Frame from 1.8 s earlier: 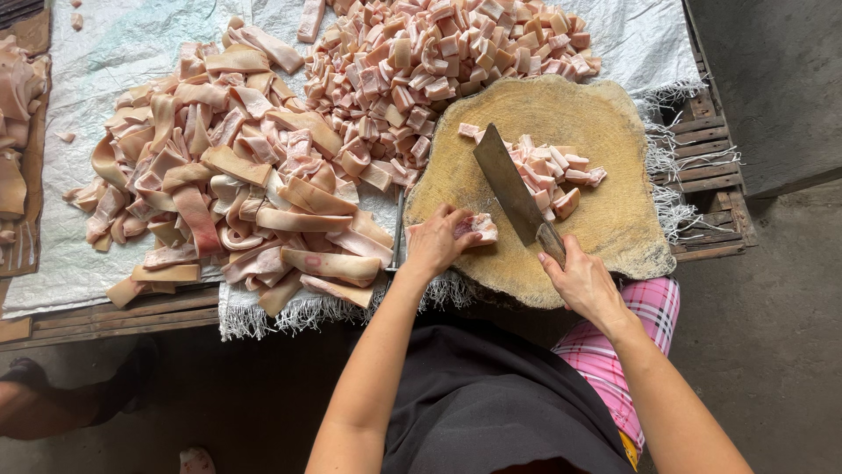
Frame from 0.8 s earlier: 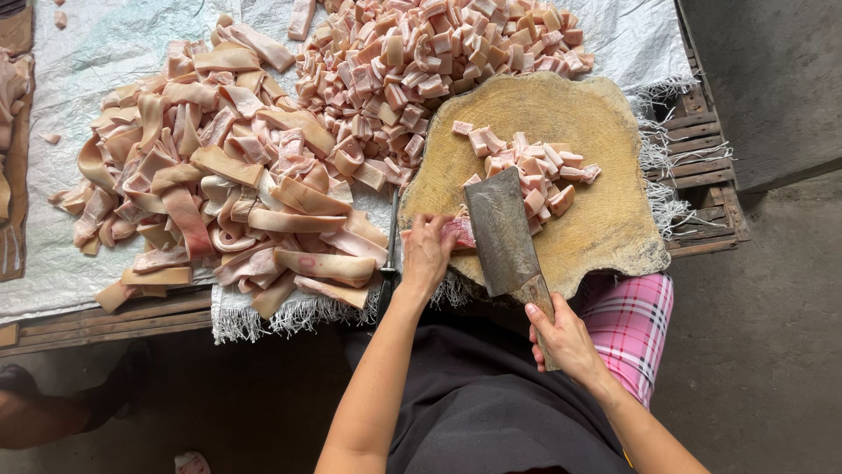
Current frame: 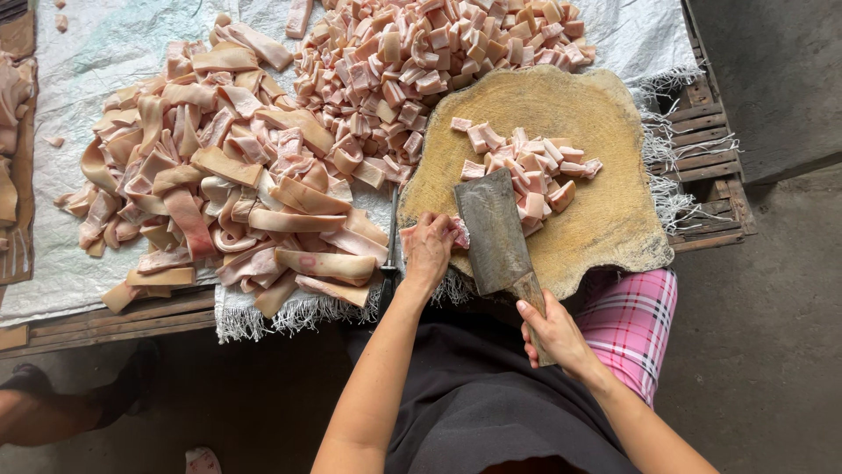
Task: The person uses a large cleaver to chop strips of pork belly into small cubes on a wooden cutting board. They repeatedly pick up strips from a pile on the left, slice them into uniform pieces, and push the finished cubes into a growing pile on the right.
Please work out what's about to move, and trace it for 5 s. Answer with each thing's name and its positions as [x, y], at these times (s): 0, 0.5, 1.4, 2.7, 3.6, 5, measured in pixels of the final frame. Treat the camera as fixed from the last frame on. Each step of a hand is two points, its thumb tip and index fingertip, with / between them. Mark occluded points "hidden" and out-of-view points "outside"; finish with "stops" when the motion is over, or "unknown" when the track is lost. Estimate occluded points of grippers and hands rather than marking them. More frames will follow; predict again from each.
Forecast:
large steel cleaver: [499, 246] [489, 242] [491, 247] [491, 217] [454, 216] [498, 213]
red-streaked pork belly strip: [454, 233] [455, 238] [448, 234] [444, 234] [421, 232] [457, 215]
left hand: [455, 232]/[453, 228] [451, 230]/[453, 215] [447, 229]/[442, 227] [415, 228]/[411, 227] [424, 228]/[416, 228] [442, 198]/[427, 197]
right hand: [519, 301]/[521, 301] [506, 297]/[509, 300] [511, 302]/[510, 303] [509, 274]/[516, 279] [472, 269]/[476, 266] [520, 276]/[531, 270]

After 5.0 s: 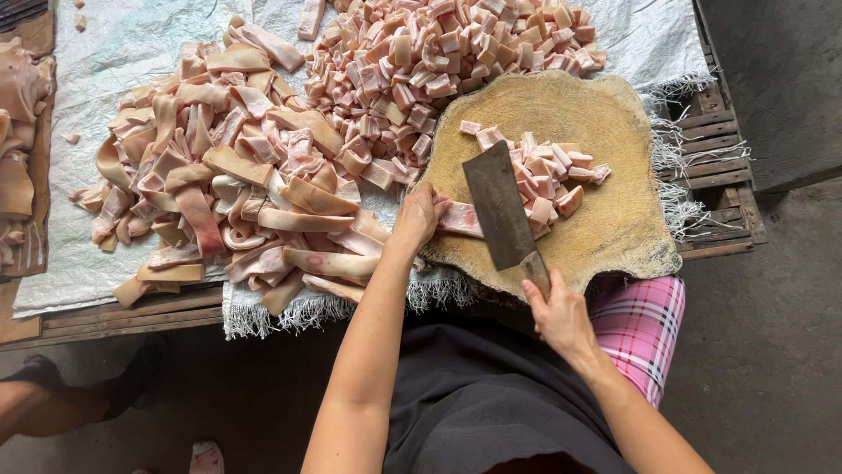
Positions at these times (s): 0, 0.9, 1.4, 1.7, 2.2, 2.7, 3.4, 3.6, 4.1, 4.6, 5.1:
large steel cleaver: [504, 219] [473, 211] [481, 216] [480, 210] [463, 238] [483, 206] [432, 214] [453, 202] [499, 201] stops
red-streaked pork belly strip: [463, 220] [441, 232] [446, 235] [445, 235] [474, 229] [442, 234] stops
small red pork scrap: hidden hidden hidden hidden hidden hidden [412, 269] [397, 268] [386, 262] [400, 266] [400, 266]
left hand: [449, 202]/[434, 200] [440, 225]/[434, 224] [422, 231]/[416, 230] [433, 231]/[414, 229] [427, 234]/[423, 227] [418, 242]/[412, 239] [415, 264]/[411, 260] [391, 263]/[395, 257] [388, 258]/[384, 251] [378, 281]/[377, 267] [395, 283]/[395, 274]
right hand: [525, 282]/[536, 275] [484, 263]/[489, 266] [502, 274]/[511, 271] [503, 280]/[513, 274] [491, 303]/[506, 294] [499, 263]/[507, 260] [462, 276]/[479, 265] [482, 271]/[495, 262] [518, 272]/[537, 258] stops

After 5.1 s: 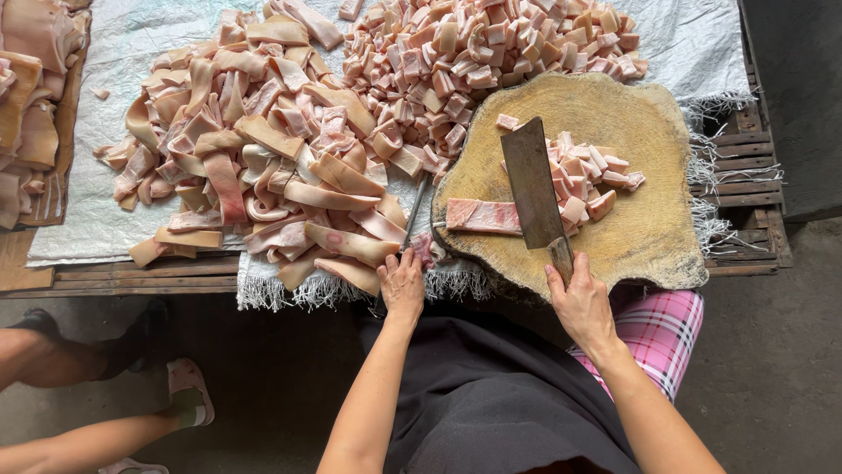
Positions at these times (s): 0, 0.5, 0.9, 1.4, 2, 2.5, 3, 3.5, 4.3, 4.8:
large steel cleaver: [538, 196] [527, 200] [538, 198] [567, 200] [524, 123] [522, 203] [498, 201] [558, 115] [614, 94] [526, 195]
red-streaked pork belly strip: [488, 216] [488, 216] [488, 216] [509, 222] [472, 216] [468, 227] [474, 228] [480, 220] [481, 214] [472, 220]
left hand: [415, 269]/[416, 260] [426, 258]/[430, 249] [425, 250]/[431, 238] [485, 218]/[472, 207] [441, 228]/[432, 218] [438, 227]/[435, 222] [442, 237]/[437, 234] [455, 225]/[449, 223] [463, 217]/[456, 213] [457, 220]/[452, 216]
right hand: [548, 267]/[568, 256] [548, 269]/[566, 255] [560, 267]/[580, 253] [586, 271]/[608, 256] [548, 244]/[568, 220] [549, 259]/[560, 251] [526, 265]/[545, 249] [559, 241]/[580, 227] [612, 214]/[633, 205] [555, 258]/[572, 249]

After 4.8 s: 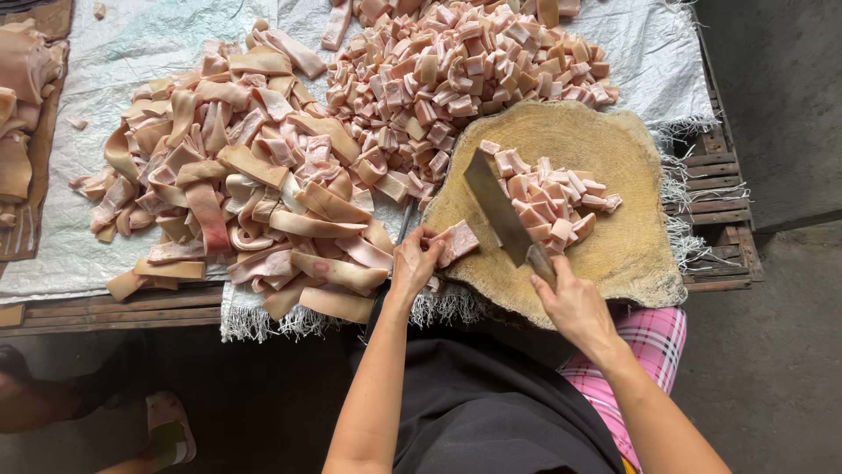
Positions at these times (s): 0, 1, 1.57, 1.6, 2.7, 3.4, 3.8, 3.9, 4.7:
large steel cleaver: [505, 216] [502, 168] [543, 214] [543, 211] [432, 216] [507, 178] [464, 218] [460, 215] [627, 202]
small heap of pork cubes: [550, 201] [550, 201] [550, 201] [550, 201] [550, 201] [550, 201] [550, 201] [550, 201] [609, 158]
left hand: [440, 241]/[435, 237] [447, 240]/[441, 231] [453, 242]/[451, 230] [452, 242]/[451, 231] [448, 247]/[446, 226] [469, 253]/[446, 218] [451, 244]/[440, 227] [456, 240]/[446, 227] [575, 258]/[540, 207]
right hand: [535, 277]/[551, 267] [522, 275]/[540, 259] [554, 278]/[563, 270] [558, 278]/[567, 268] [472, 268]/[481, 256] [540, 267]/[553, 252] [492, 284]/[510, 268] [489, 280]/[507, 269] [621, 271]/[639, 267]

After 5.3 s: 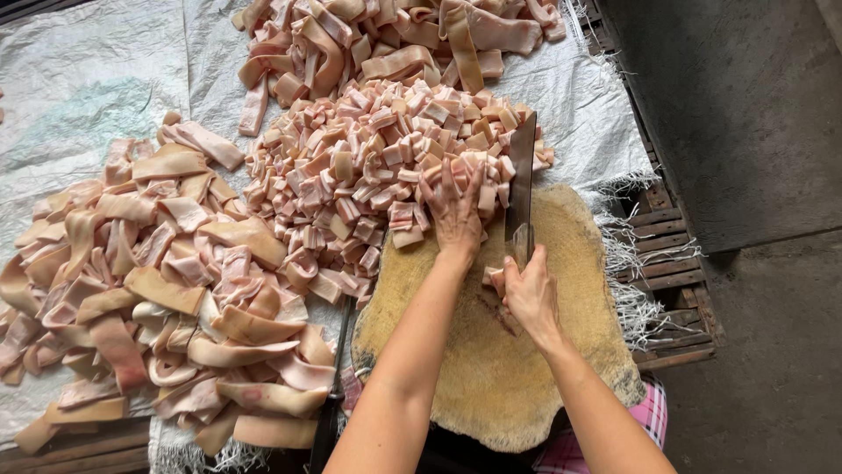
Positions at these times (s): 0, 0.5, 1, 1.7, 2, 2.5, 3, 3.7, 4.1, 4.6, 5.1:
large steel cleaver: [521, 191] [546, 133] [571, 202] [569, 211] [571, 208] [552, 212] [499, 283] [500, 282] [496, 284] [422, 329] [417, 291]
small heap of pork cubes: [457, 178] [460, 111] hidden hidden hidden hidden hidden hidden hidden hidden hidden
short pink pork belly strip: hidden hidden hidden hidden hidden hidden [245, 254] [385, 273] [415, 335] [400, 349] [402, 349]
left hand: [457, 206]/[482, 163] [466, 140]/[481, 102] [460, 186]/[502, 174] [427, 234]/[440, 211] [442, 169]/[442, 137] [437, 193]/[438, 169] [266, 266]/[270, 248] [376, 302]/[381, 285] [395, 354]/[378, 345] [375, 362]/[371, 353] [376, 362]/[371, 353]
right hand: [507, 257]/[529, 247] [552, 206]/[566, 200] [573, 271]/[590, 264] [573, 278]/[589, 273] [575, 278]/[591, 273] [562, 282]/[579, 272] [525, 356]/[544, 347] [522, 355]/[543, 339] [520, 355]/[539, 339] [463, 403]/[478, 382] [455, 390]/[471, 372]

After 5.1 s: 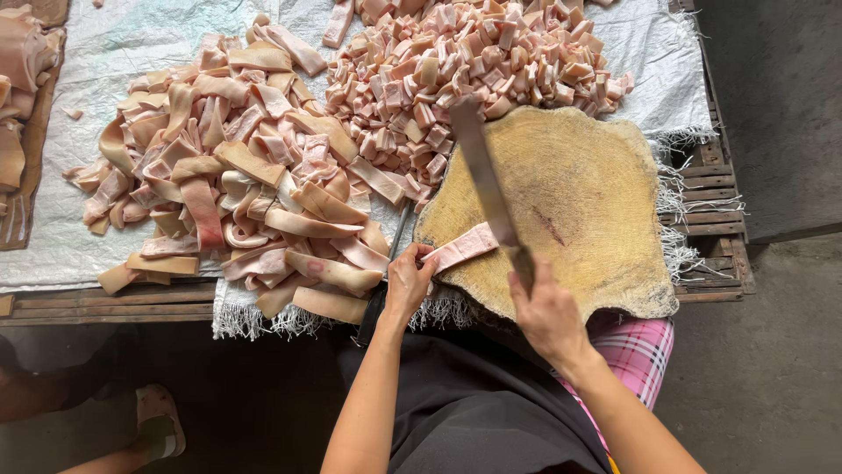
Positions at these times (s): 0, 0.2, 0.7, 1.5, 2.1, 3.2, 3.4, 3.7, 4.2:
large steel cleaver: [489, 188] [484, 216] [493, 177] [486, 221] [466, 218] [529, 217] [530, 217] [529, 216] [515, 157]
long pale pork belly strip: [329, 204] [329, 204] [329, 204] [329, 204] [329, 204] [329, 204] [322, 196] [469, 224] [463, 243]
left hand: [435, 256]/[429, 251] [430, 256]/[426, 252] [447, 248]/[442, 243] [459, 244]/[456, 241] [457, 240]/[450, 237] [381, 186]/[382, 188] [360, 191]/[356, 188] [444, 236]/[447, 227] [435, 250]/[430, 248]
right hand: [511, 279]/[525, 270] [510, 282]/[524, 273] [515, 271]/[528, 258] [514, 286]/[528, 273] [494, 289]/[510, 275] [550, 279]/[569, 273] [552, 279]/[571, 278] [547, 277]/[567, 277] [532, 265]/[545, 260]

